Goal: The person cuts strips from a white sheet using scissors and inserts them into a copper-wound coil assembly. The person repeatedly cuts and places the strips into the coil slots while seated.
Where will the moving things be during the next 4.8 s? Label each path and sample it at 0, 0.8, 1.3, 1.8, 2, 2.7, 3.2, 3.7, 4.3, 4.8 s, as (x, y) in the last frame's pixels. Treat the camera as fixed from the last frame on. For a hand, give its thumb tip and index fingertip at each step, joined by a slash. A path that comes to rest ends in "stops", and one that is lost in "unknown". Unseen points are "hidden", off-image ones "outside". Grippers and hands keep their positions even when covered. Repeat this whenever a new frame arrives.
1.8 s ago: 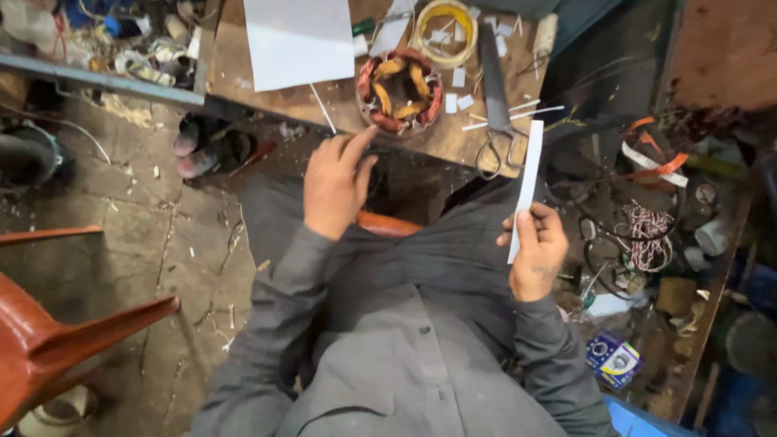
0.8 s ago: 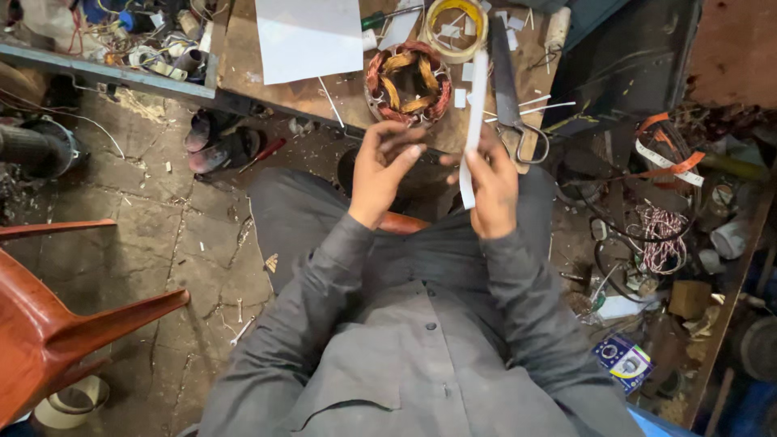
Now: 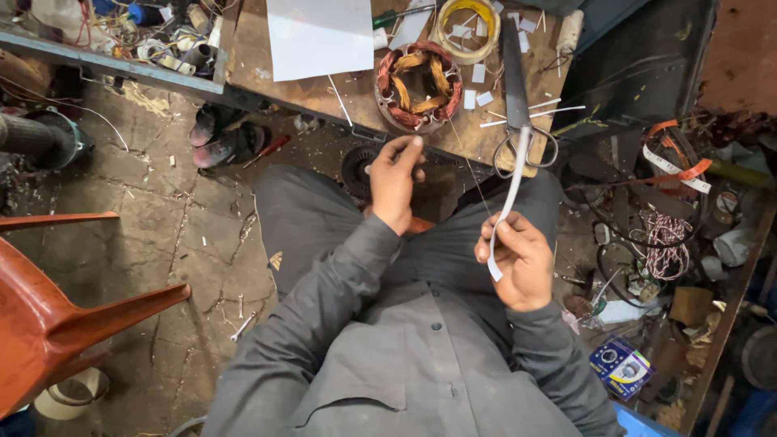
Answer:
white paper strip: (510, 200) (461, 230) (450, 254) (437, 221) (428, 224) (453, 230) (466, 217) (422, 205) (412, 109) (447, 137)
left hand: (418, 142)/(420, 141) (430, 168)/(442, 181) outside (337, 93)/(345, 86) (347, 160)/(349, 149) (421, 6)/(426, 14) (397, 55)/(372, 21) (386, 171)/(392, 152) (384, 101)/(381, 73) (390, 118)/(390, 93)
right hand: (506, 223)/(495, 223) (468, 253)/(459, 250) (462, 268)/(452, 263) (450, 248)/(442, 236) (444, 249)/(436, 239) (465, 254)/(458, 244) (474, 241)/(468, 230) (446, 224)/(444, 210) (418, 116)/(421, 87) (459, 145)/(458, 130)

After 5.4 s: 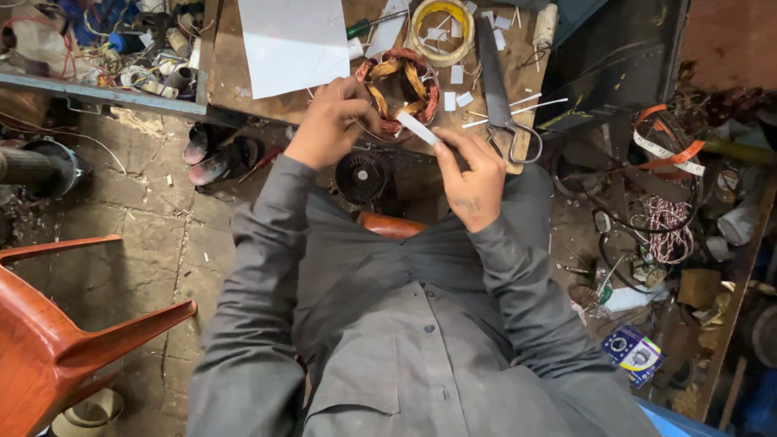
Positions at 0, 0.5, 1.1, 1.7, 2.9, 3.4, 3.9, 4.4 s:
white paper strip: (427, 135) (425, 132) (429, 136) (438, 135) (429, 102) (407, 120) (443, 119) (426, 118)
left hand: (367, 128)/(375, 128) (380, 141)/(372, 113) (391, 151)/(379, 123) (396, 139)/(386, 123) (397, 137)/(377, 123) stops
right hand: (439, 145)/(439, 130) (437, 141)/(436, 127) (443, 145)/(445, 132) (447, 145)/(450, 134) (412, 113)/(426, 94) (402, 135)/(401, 115) (418, 131)/(422, 124) (434, 126)/(434, 111)

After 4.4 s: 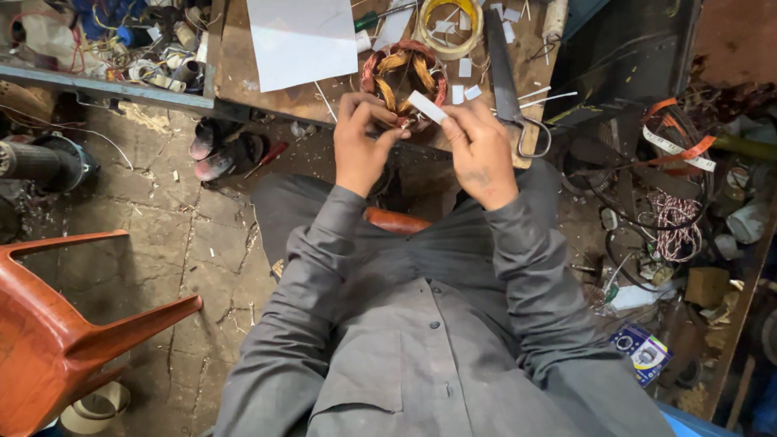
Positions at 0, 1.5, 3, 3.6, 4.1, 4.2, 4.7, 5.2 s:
white paper strip: (435, 113) hidden (437, 71) (426, 52) (427, 55) (426, 54) (421, 54) (428, 67)
left hand: (404, 132)/(387, 120) (402, 135)/(401, 101) (405, 135)/(408, 104) (413, 79)/(404, 64) (386, 75)/(368, 39) (414, 98)/(396, 64) (404, 73)/(393, 30) (402, 77)/(404, 45)
right hand: (443, 121)/(444, 106) (427, 132)/(408, 112) (443, 63)/(446, 49) (440, 68)/(445, 63) (443, 68)/(450, 63) (441, 69)/(448, 63) (437, 72)/(435, 60) (434, 72)/(446, 37)

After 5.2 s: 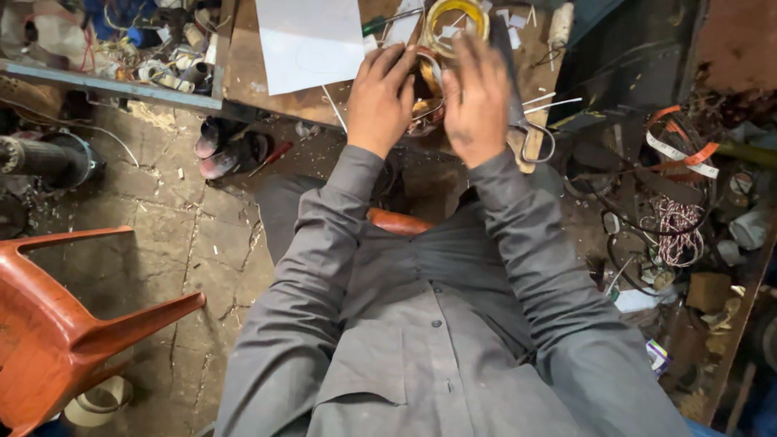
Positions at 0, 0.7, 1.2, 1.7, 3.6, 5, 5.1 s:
white paper strip: (435, 68) (439, 76) (498, 56) (489, 60) (452, 140) (450, 120) (452, 117)
left hand: (409, 78)/(412, 46) (412, 74)/(414, 50) (410, 130)/(408, 106) (383, 151)/(373, 132) (430, 47)/outside (395, 119)/(391, 109) (395, 120)/(389, 109)
right hand: (442, 74)/(454, 39) (420, 97)/(449, 35) (502, 126)/(514, 96) (499, 71)/(490, 49) (425, 139)/(425, 128) (406, 135)/(415, 90) (405, 135)/(413, 94)

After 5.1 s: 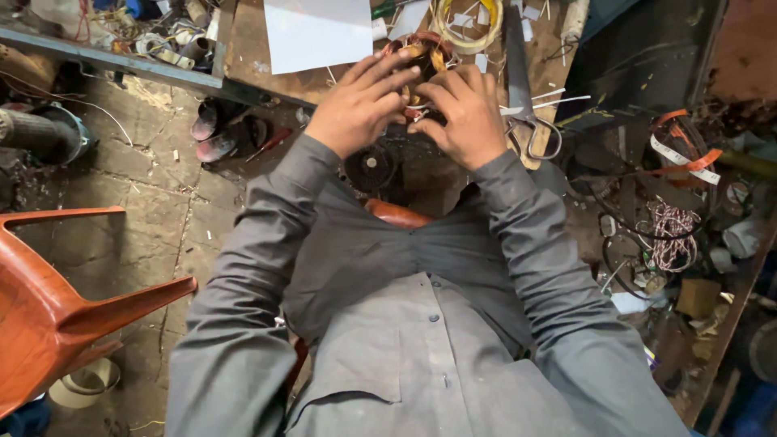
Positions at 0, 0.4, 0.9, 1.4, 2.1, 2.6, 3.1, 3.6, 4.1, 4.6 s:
white paper strip: (459, 114) (456, 113) hidden hidden hidden hidden (426, 107) (454, 110) (465, 88) (469, 87)
left hand: (401, 115)/(395, 102) (399, 114)/(401, 89) (397, 109)/(410, 87) (403, 111)/(413, 86) (389, 104)/(408, 88) (393, 102)/(407, 87) (400, 108)/(427, 57) (404, 122)/(433, 90) (412, 121)/(426, 90) (413, 122)/(426, 94)
right hand: (410, 130)/(420, 89) (406, 128)/(430, 105) (419, 121)/(423, 94) (416, 115)/(423, 93) (416, 130)/(425, 91) (412, 110)/(420, 88) (407, 123)/(423, 98) (447, 132)/(462, 102) (468, 100)/(458, 91) (461, 93)/(465, 107)

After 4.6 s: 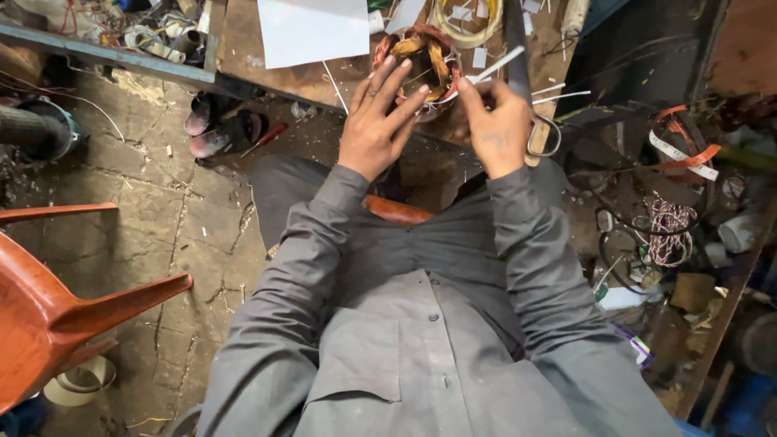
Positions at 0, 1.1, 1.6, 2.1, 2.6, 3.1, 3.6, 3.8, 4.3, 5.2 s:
white paper strip: (471, 81) (453, 60) (451, 53) (450, 52) (451, 35) (448, 58) (445, 61) (441, 54) (450, 68) (448, 60)
left hand: (413, 116)/(427, 88) (439, 77)/(429, 44) (444, 68)/(436, 33) (448, 67)/(430, 19) (457, 53)/outside (252, 159)/(222, 99) unknown
right hand: (463, 87)/(466, 101) (454, 75)/(461, 79) (453, 74)/(461, 78) (455, 77)/(461, 79) (454, 78)/(461, 79) (451, 78)/(457, 75) (451, 78)/(453, 66) (452, 79)/(455, 65) (460, 74)/(464, 59) (480, 99)/(440, 71)

